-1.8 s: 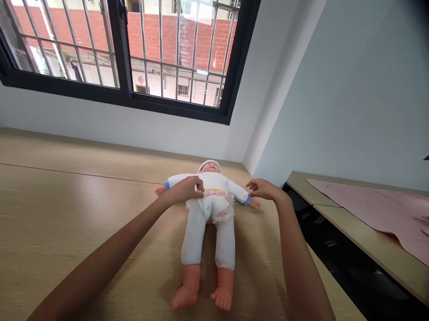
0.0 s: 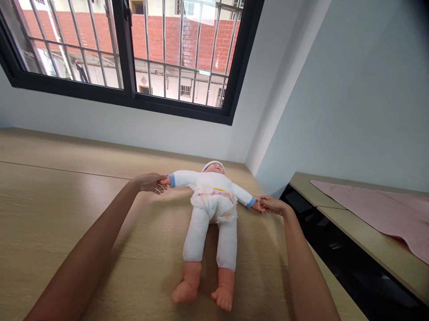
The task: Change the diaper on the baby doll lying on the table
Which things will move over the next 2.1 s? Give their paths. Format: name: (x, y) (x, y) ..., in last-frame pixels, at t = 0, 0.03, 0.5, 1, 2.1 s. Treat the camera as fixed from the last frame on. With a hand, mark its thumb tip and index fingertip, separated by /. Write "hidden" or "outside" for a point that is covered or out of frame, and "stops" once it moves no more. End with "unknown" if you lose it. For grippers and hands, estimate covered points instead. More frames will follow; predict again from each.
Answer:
left hand: (171, 177)/(167, 186) (172, 177)/(168, 186) (170, 190)/(168, 187) (173, 185)/(168, 184) (175, 189)/(170, 189)

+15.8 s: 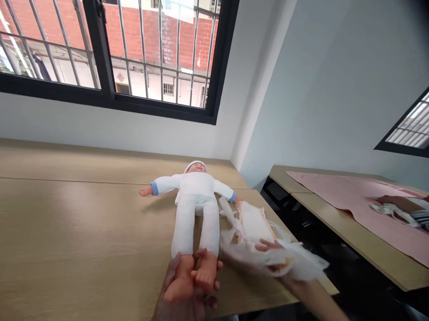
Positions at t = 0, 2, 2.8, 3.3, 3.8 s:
white diaper with colorful print: (263, 243) hidden (199, 247) stops
left hand: (183, 251)/(206, 253) (190, 259)/(215, 264) (196, 306)/(205, 314) (182, 256)/(193, 226) (178, 257)/(189, 225)

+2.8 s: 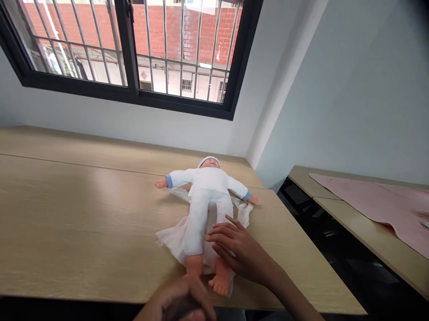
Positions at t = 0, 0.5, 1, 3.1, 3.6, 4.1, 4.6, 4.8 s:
white diaper with colorful print: (209, 228) (209, 228) (209, 228) (216, 193) (214, 192) (216, 192) (219, 187) (219, 186)
left hand: (206, 289)/(213, 299) (193, 244)/(205, 217) (190, 244)/(201, 216) (207, 186)/(204, 188) (200, 182)/(200, 187) (190, 176)/(187, 177) (237, 205)/(237, 196) (235, 204)/(234, 197)
right hand: (217, 245)/(207, 244) (234, 246)/(219, 240) (239, 250)/(225, 244) (228, 183)/(226, 184) (228, 185)/(225, 187) unknown

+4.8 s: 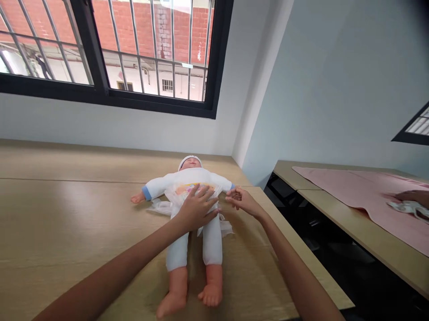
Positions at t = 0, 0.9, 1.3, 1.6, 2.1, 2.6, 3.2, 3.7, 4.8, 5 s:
left hand: (219, 210)/(218, 201) (225, 225)/(228, 213) (224, 226)/(220, 214) (225, 226)/(222, 214) (228, 230)/(219, 206) (230, 230)/(218, 207) (231, 245)/(223, 213) (232, 240)/(223, 218) (233, 234)/(222, 226) (232, 235)/(222, 226)
right hand: (225, 200)/(227, 197) (222, 198)/(220, 199) (225, 221)/(226, 211) (220, 207)/(221, 208) (221, 199)/(222, 189) (221, 219)/(219, 201) (225, 209)/(223, 197) (225, 200)/(228, 192) (218, 188)/(222, 181) (215, 188)/(215, 181)

